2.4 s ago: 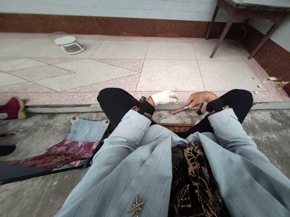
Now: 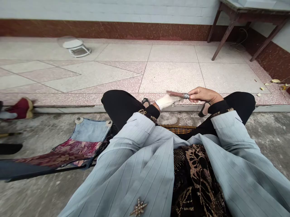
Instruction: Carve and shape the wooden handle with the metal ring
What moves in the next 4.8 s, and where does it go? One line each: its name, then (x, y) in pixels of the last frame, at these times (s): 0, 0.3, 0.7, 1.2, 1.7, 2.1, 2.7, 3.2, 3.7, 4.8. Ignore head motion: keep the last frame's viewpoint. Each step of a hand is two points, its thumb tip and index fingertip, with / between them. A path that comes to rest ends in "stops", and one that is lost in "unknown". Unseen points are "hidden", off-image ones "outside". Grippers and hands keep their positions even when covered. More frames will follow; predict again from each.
wooden handle with metal ring: (188, 96) (191, 85) (189, 103) (190, 80) (184, 96) (186, 85) (187, 107) (187, 84) (186, 102) (188, 87)
left hand: (182, 99)/(182, 102) (185, 102)/(183, 106) (183, 107)/(181, 109) (182, 100)/(181, 104) (175, 93)/(175, 95) (177, 96)/(176, 98) (178, 99)/(175, 100) (179, 97)/(177, 99) (176, 94)/(176, 95) unknown
right hand: (188, 100)/(189, 102) (190, 87)/(191, 90) (190, 105)/(193, 106) (191, 83)/(190, 85) (187, 98)/(186, 98) (187, 89)/(186, 91) (189, 109)/(189, 110) (186, 86)/(188, 89) (189, 105)/(190, 106) (188, 92)/(188, 94)

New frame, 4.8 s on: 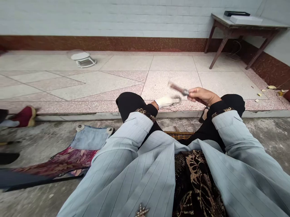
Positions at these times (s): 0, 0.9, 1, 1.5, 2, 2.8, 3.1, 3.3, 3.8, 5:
wooden handle with metal ring: (187, 93) (188, 106) (188, 100) (189, 102) (187, 97) (186, 99) (189, 89) (189, 92) (187, 100) (192, 86)
right hand: (188, 98)/(188, 100) (192, 110)/(192, 112) (190, 103)/(188, 104) (191, 103)/(191, 104) (189, 101)/(188, 103) (188, 103)/(187, 105) (189, 92)/(189, 94) (190, 95)/(190, 96) (189, 104)/(189, 106) (191, 86)/(192, 88)

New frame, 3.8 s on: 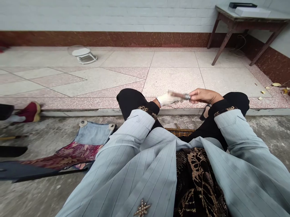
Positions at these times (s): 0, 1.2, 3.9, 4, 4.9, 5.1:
wooden handle with metal ring: (188, 97) (195, 82) (181, 93) (182, 93) (190, 88) (189, 98)
left hand: (182, 99)/(182, 101) (183, 99)/(182, 100) (176, 86)/(177, 92) unknown
right hand: (190, 101)/(191, 102) (193, 82)/(194, 84) unknown

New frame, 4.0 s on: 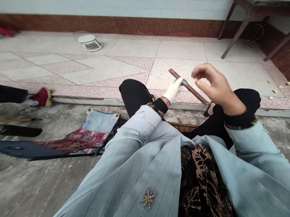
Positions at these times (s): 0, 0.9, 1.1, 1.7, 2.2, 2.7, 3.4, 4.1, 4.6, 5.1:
wooden handle with metal ring: (188, 87) (197, 82) (194, 93) (197, 84) (195, 107) (197, 86) (198, 89) (196, 97) (200, 82) (198, 101)
right hand: (194, 90)/(187, 80) (197, 85)/(195, 82) (196, 95)/(196, 95) (195, 86)/(198, 90) (197, 108)/(196, 109) (196, 89)/(197, 91) (198, 94)/(196, 95) (198, 100)/(198, 100) (198, 84)/(200, 87) (199, 104)/(200, 104)

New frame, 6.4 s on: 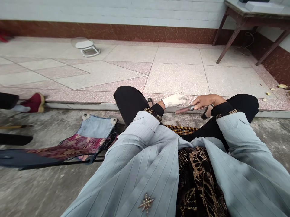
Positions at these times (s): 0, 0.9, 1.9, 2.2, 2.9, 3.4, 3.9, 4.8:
wooden handle with metal ring: (193, 108) (196, 106) (194, 109) (200, 83) (197, 99) (196, 87) (194, 107) (194, 95)
right hand: (195, 109)/(194, 110) (197, 107)/(198, 108) (196, 112)/(196, 112) (197, 87)/(196, 89) (197, 102)/(198, 103) (194, 87)/(197, 91) (195, 109)/(194, 109) (195, 98)/(194, 97)

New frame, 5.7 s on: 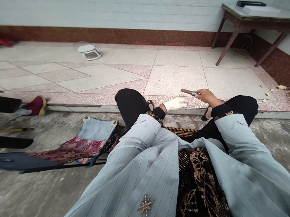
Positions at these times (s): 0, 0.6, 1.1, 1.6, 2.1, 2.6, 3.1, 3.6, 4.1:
left hand: (187, 106)/(187, 108) (187, 100)/(186, 103) (187, 106)/(187, 108) (188, 100)/(188, 104) (187, 105)/(186, 108) (186, 101)/(186, 104) (187, 104)/(186, 107) (187, 99)/(187, 103) (189, 105)/(188, 109)
right hand: (195, 96)/(195, 95) (194, 101)/(189, 100) (195, 98)/(194, 97) (194, 95)/(192, 96) (197, 98)/(196, 97) (195, 92)/(193, 92) (196, 98)/(194, 97) (194, 96)/(192, 96) (195, 95)/(194, 95)

